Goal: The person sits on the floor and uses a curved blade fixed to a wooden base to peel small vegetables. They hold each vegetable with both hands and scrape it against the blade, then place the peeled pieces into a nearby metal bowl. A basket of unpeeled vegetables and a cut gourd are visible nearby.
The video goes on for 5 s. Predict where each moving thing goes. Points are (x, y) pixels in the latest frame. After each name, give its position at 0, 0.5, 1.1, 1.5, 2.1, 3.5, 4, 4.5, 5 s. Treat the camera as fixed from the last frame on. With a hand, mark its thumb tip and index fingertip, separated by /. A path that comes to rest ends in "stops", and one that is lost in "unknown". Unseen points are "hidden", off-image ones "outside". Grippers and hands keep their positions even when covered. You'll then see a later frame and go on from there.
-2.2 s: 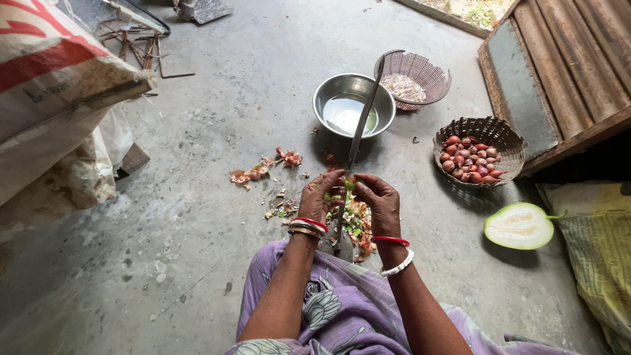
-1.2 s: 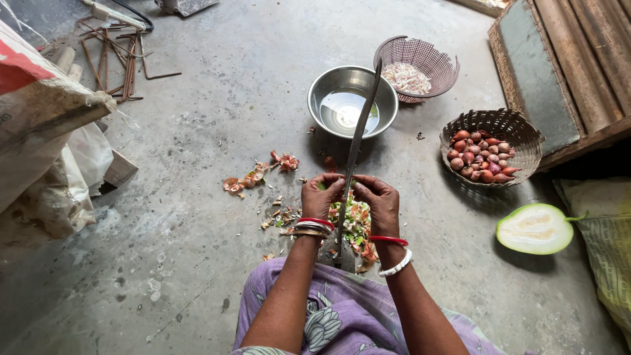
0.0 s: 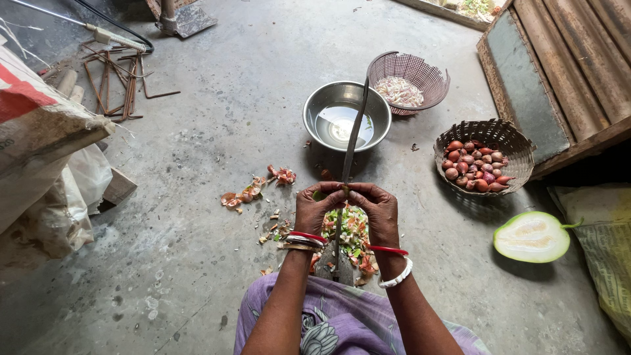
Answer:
small green vegetable piece: (317, 196) (323, 194) (317, 197) (320, 198) (319, 197) (318, 194) (320, 204) (311, 205) (333, 203)
left hand: (342, 193)/(341, 186) (346, 190)/(343, 184) (341, 196)/(339, 190) (345, 196)/(342, 186) (343, 193)/(342, 187) (342, 193)/(341, 186) (321, 182)/(329, 180) (279, 184)/(319, 175) (299, 193)/(317, 194)
right hand: (351, 194)/(350, 186) (348, 193)/(351, 186) (351, 197)/(350, 188) (353, 193)/(353, 186) (347, 195)/(348, 189) (348, 194)/(348, 188) (352, 204)/(352, 203) (342, 214)/(341, 202) (340, 210)/(339, 202)

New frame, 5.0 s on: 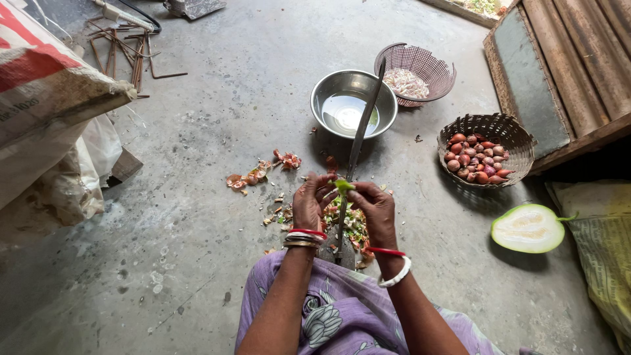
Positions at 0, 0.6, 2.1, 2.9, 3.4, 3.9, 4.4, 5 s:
small green vegetable piece: (342, 185) (354, 179) (343, 188) (355, 182) (347, 184) (353, 180) stops
left hand: (310, 175)/(327, 177) (348, 182)/(348, 177) (339, 187)/(338, 185) (350, 189)/(349, 180) (332, 175)/(343, 182) (345, 182)/(344, 175) (348, 181)/(347, 172) (346, 177)/(345, 169)
right hand: (350, 192)/(349, 185) (360, 187)/(360, 182) (352, 194)/(351, 191) (356, 186)/(361, 177) (356, 188)/(357, 179) (361, 184)/(361, 173) (357, 182)/(358, 174) (361, 178)/(361, 170)

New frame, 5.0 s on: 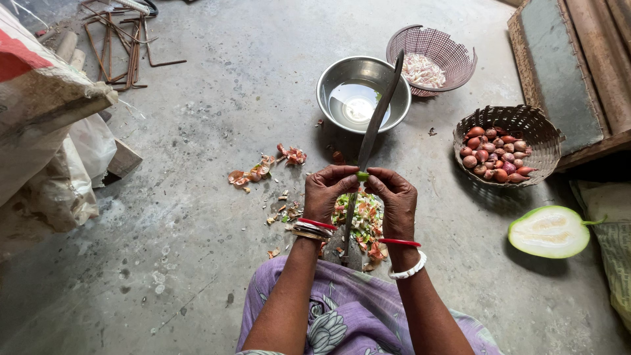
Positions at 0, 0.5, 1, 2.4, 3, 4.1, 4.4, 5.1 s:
left hand: (354, 178)/(353, 168) (352, 173)/(353, 168) (358, 176)/(359, 168) (355, 178)/(354, 173) (359, 179)/(359, 172) (358, 182)/(359, 175) (357, 180)/(358, 175) (335, 203)/(332, 203)
right hand: (371, 179)/(371, 170) (365, 177)/(365, 172) (368, 177)/(367, 170) (363, 179)/(360, 176) (366, 182)/(365, 174) (365, 185)/(365, 176) (365, 184)/(364, 178) (376, 190)/(374, 201)

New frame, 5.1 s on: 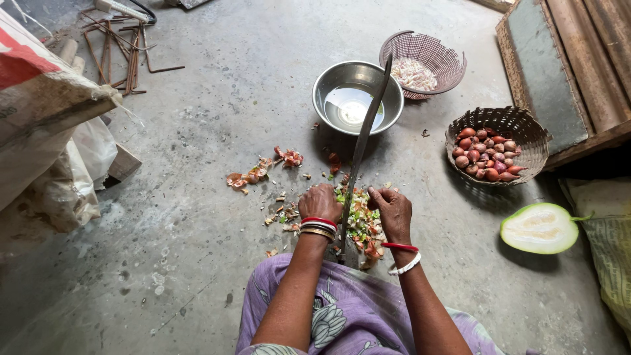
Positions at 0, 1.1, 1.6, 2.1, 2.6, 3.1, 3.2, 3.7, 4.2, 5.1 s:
bunch of reddish onion peels and scraps: (258, 172) (260, 167) (272, 165) (288, 152) (312, 151) (321, 156) (320, 160) (313, 153) (318, 195) (314, 196)
left hand: (331, 203)/(329, 203) (271, 171)/(234, 156) (269, 183)/(271, 176) (290, 147)/(277, 144) (337, 149)/(294, 144) (326, 160)/(321, 153) (322, 159)/(322, 157) (298, 137)/(309, 137) (305, 180)/(313, 177) (315, 185)/(327, 175)
right hand: (372, 190)/(370, 200) (379, 229)/(379, 210) (378, 230)/(378, 208) (376, 229)/(377, 207) (375, 231)/(377, 207) (374, 231)/(376, 207) (373, 232)/(376, 208) (379, 231)/(379, 208) (385, 216)/(380, 198) (325, 203)/(325, 196)

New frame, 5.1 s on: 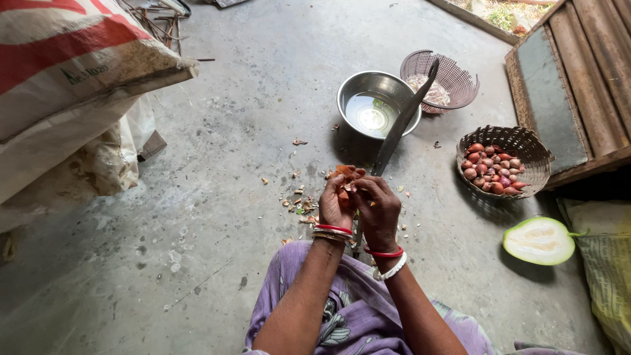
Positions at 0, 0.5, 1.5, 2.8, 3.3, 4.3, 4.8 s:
bunch of reddish onion peels and scraps: (345, 181) (359, 188) (367, 194) (368, 174) (365, 176) (361, 171) (361, 171)
left hand: (339, 175)/(351, 167) (339, 176)/(356, 170) (359, 181)/(371, 186) (370, 160)/(373, 175) (380, 169)/(376, 181) (386, 169)/(383, 167) (379, 167)/(378, 170)
right hand: (351, 190)/(353, 183) (374, 189)/(374, 181) (371, 207)/(374, 200) (401, 186)/(399, 181) (396, 187)/(400, 176) (394, 172)/(396, 163) (393, 172)/(390, 171)

